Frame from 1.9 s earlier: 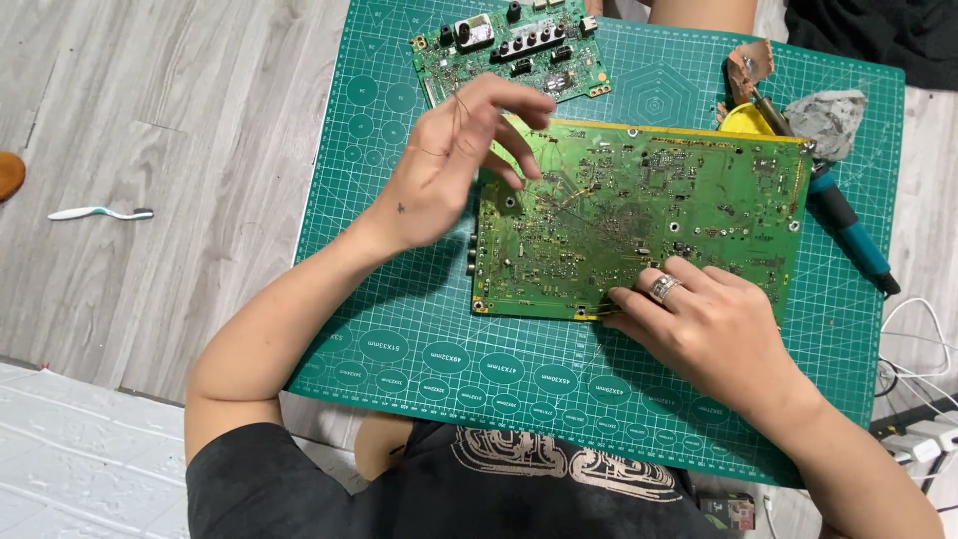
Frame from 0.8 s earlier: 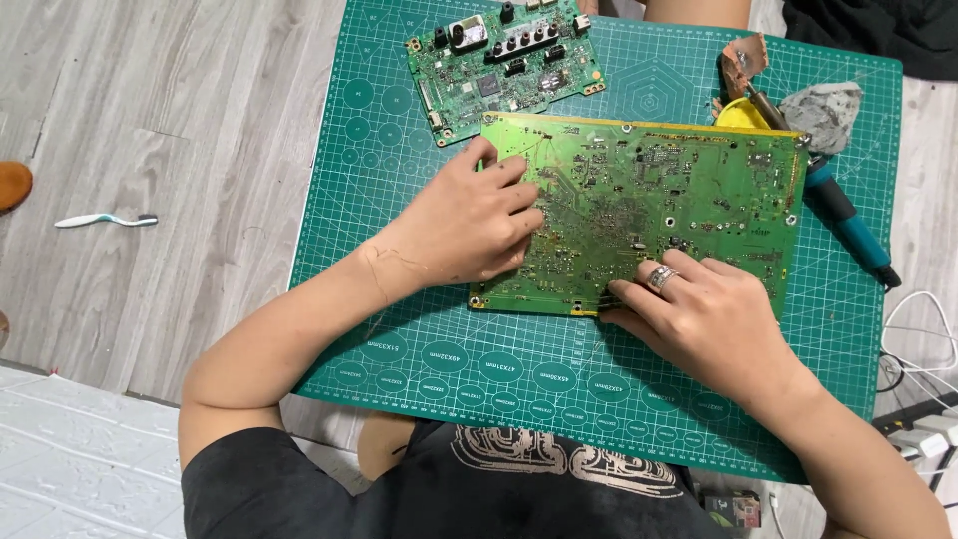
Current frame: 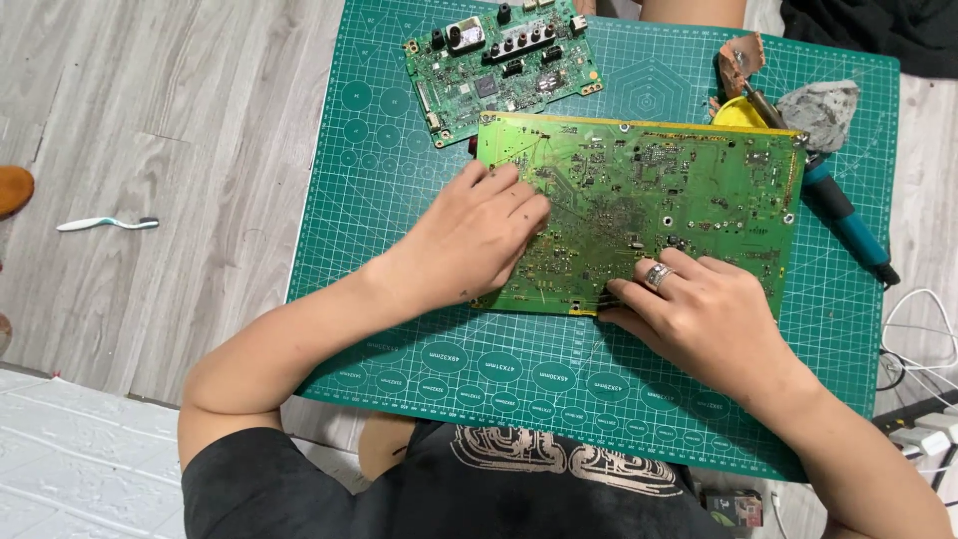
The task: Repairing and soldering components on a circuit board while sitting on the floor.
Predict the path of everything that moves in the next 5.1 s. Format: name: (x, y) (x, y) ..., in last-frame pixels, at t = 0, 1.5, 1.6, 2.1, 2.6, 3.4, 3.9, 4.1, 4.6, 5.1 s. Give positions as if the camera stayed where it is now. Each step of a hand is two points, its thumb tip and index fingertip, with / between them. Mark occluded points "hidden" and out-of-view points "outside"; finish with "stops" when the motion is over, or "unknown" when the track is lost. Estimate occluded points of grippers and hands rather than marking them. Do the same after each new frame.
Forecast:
thin copper wire: (486, 195) (535, 162) (526, 156) (452, 99) (499, 139) (525, 173) hidden hidden hidden (427, 258)
left hand: (532, 228)/(533, 213) (524, 153)/(483, 178) (515, 151)/(458, 181) (446, 64)/(391, 112) (494, 124)/(480, 115) (513, 129)/(526, 154) (524, 149)/(560, 107) (523, 192)/(588, 103) (411, 250)/(389, 149) (478, 287)/(457, 181)
right hand: (612, 307)/(620, 283) (609, 298)/(624, 290) (609, 298)/(624, 290) (613, 301)/(622, 281) (612, 298)/(617, 277) (609, 300)/(617, 283) (611, 292)/(620, 278) (635, 269)/(642, 260) (661, 253)/(655, 236) (652, 257)/(641, 237)

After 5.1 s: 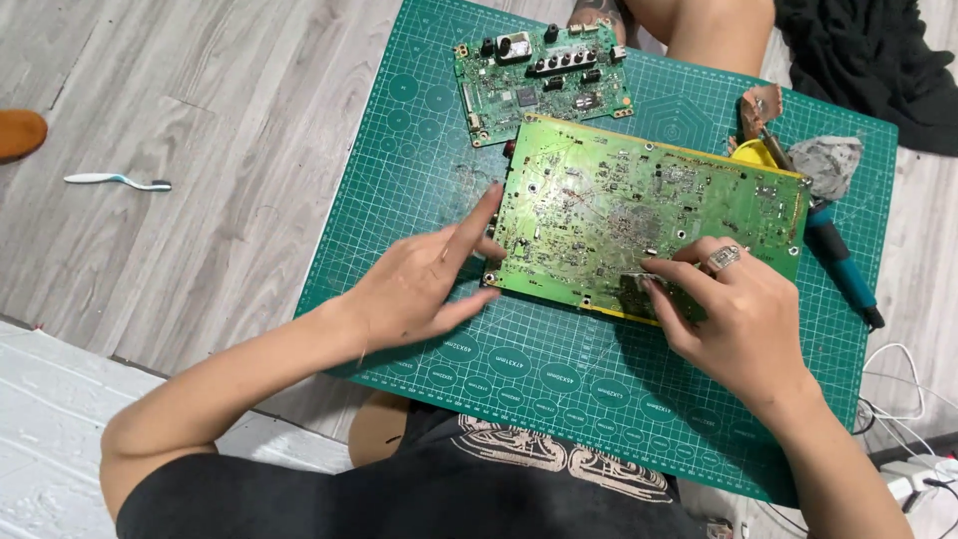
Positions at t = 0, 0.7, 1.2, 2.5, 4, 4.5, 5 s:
large green circuit board with yellow edges: (647, 229) (642, 232) (643, 219) (668, 245) (664, 224) (662, 231) (664, 233)
thin copper wire: (449, 258) (494, 234) (433, 244) (525, 277) (533, 229) (523, 231) (521, 225)
left hand: (491, 293)/(491, 187) (495, 253)/(520, 148) (508, 211)/(540, 177) (537, 282)/(512, 290) (517, 253)/(567, 238) (516, 255)/(566, 233) (513, 257)/(524, 238)
right hand: (658, 280)/(651, 260) (617, 293)/(612, 283) (612, 288)/(604, 285) (654, 327)/(631, 304) (570, 239)/(544, 247) (564, 239)/(541, 250) (543, 240)/(546, 255)

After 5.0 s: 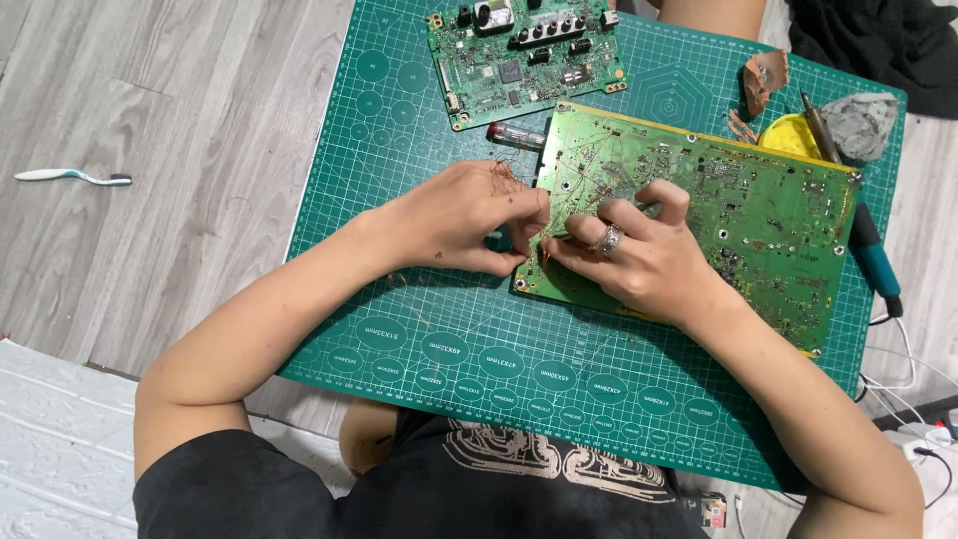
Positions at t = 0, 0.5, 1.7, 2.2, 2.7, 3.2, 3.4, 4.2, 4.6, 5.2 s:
thin copper wire: (531, 217) (532, 218) (533, 221) (534, 219) (533, 217) (533, 218) (534, 217) (534, 217) (517, 210) (508, 209)

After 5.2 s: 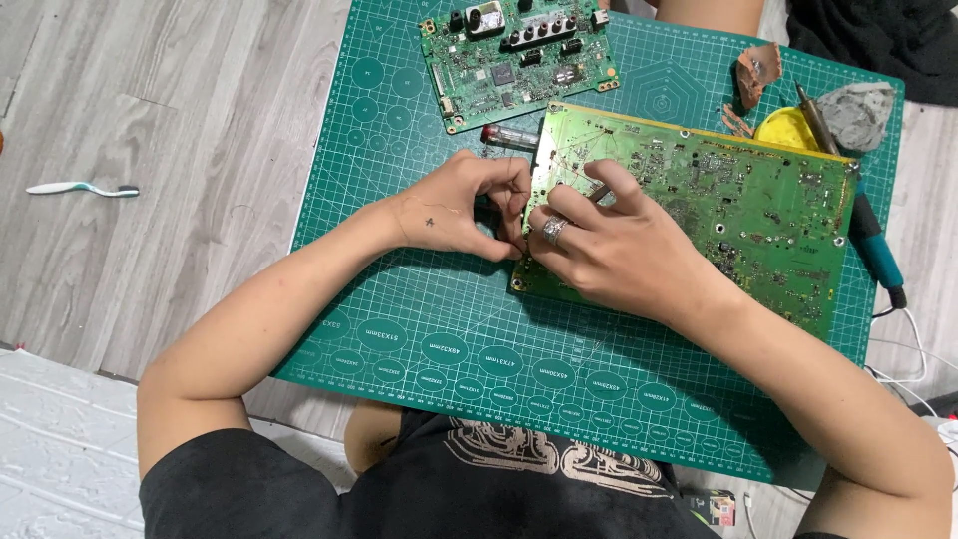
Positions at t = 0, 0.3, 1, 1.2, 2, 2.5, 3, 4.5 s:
thin copper wire: (501, 210) (487, 213) (468, 204) (467, 198) (491, 202) (490, 203) (483, 205) (529, 165)
left hand: (518, 254)/(517, 222) (518, 253)/(515, 221) (519, 246)/(518, 210) (509, 251)/(519, 222) (518, 251)/(516, 219) (521, 248)/(517, 217) (523, 246)/(520, 213) (537, 169)/(543, 159)
right hand: (532, 233)/(551, 237) (533, 232)/(550, 239) (534, 228)/(542, 234) (532, 230)/(545, 239) (542, 221)/(562, 232) (528, 225)/(555, 234) (548, 235)/(547, 237) (643, 251)/(643, 251)

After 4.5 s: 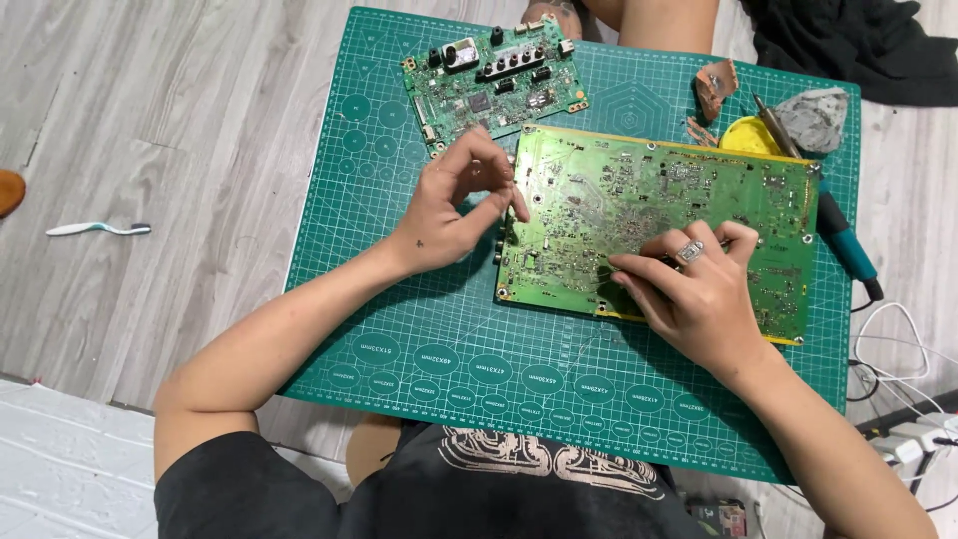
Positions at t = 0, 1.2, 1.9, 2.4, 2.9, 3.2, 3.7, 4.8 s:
thin copper wire: (501, 187) (525, 160) (510, 124) (512, 131) (515, 136) (518, 142) (513, 149) (487, 161)
left hand: (510, 191)/(512, 181) (538, 153)/(603, 158) (511, 143)/(558, 79) (518, 159)/(577, 110) (526, 144)/(552, 113) (527, 162)/(570, 94) (529, 173)/(592, 114) (548, 171)/(593, 97)

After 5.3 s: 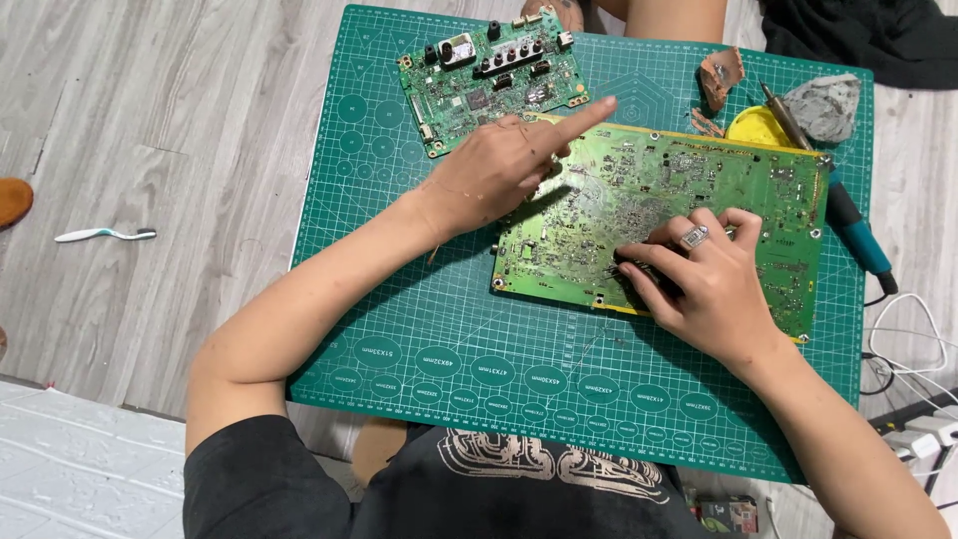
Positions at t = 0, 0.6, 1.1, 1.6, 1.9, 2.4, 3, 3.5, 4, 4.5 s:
thin copper wire: (472, 192) (501, 147) (492, 144) (456, 165) (507, 112) (548, 130) hidden hidden (537, 190) (531, 138)
left hand: (559, 178)/(599, 103) (515, 146)/(584, 85) (528, 144)/(589, 91) (540, 138)/(590, 85) (518, 121)/(574, 82) (557, 133)/(565, 133) (486, 50)/(503, 32) (507, 180)/(534, 167) (541, 235)/(563, 213) (555, 141)/(556, 153)
right hand: (627, 264)/(623, 252) (627, 265)/(622, 253) (627, 266)/(624, 255) (624, 273)/(619, 255) (625, 275)/(620, 254) (625, 276)/(618, 255) (627, 284)/(628, 279) (624, 281)/(626, 274) (620, 276)/(632, 281) (623, 275)/(636, 280)

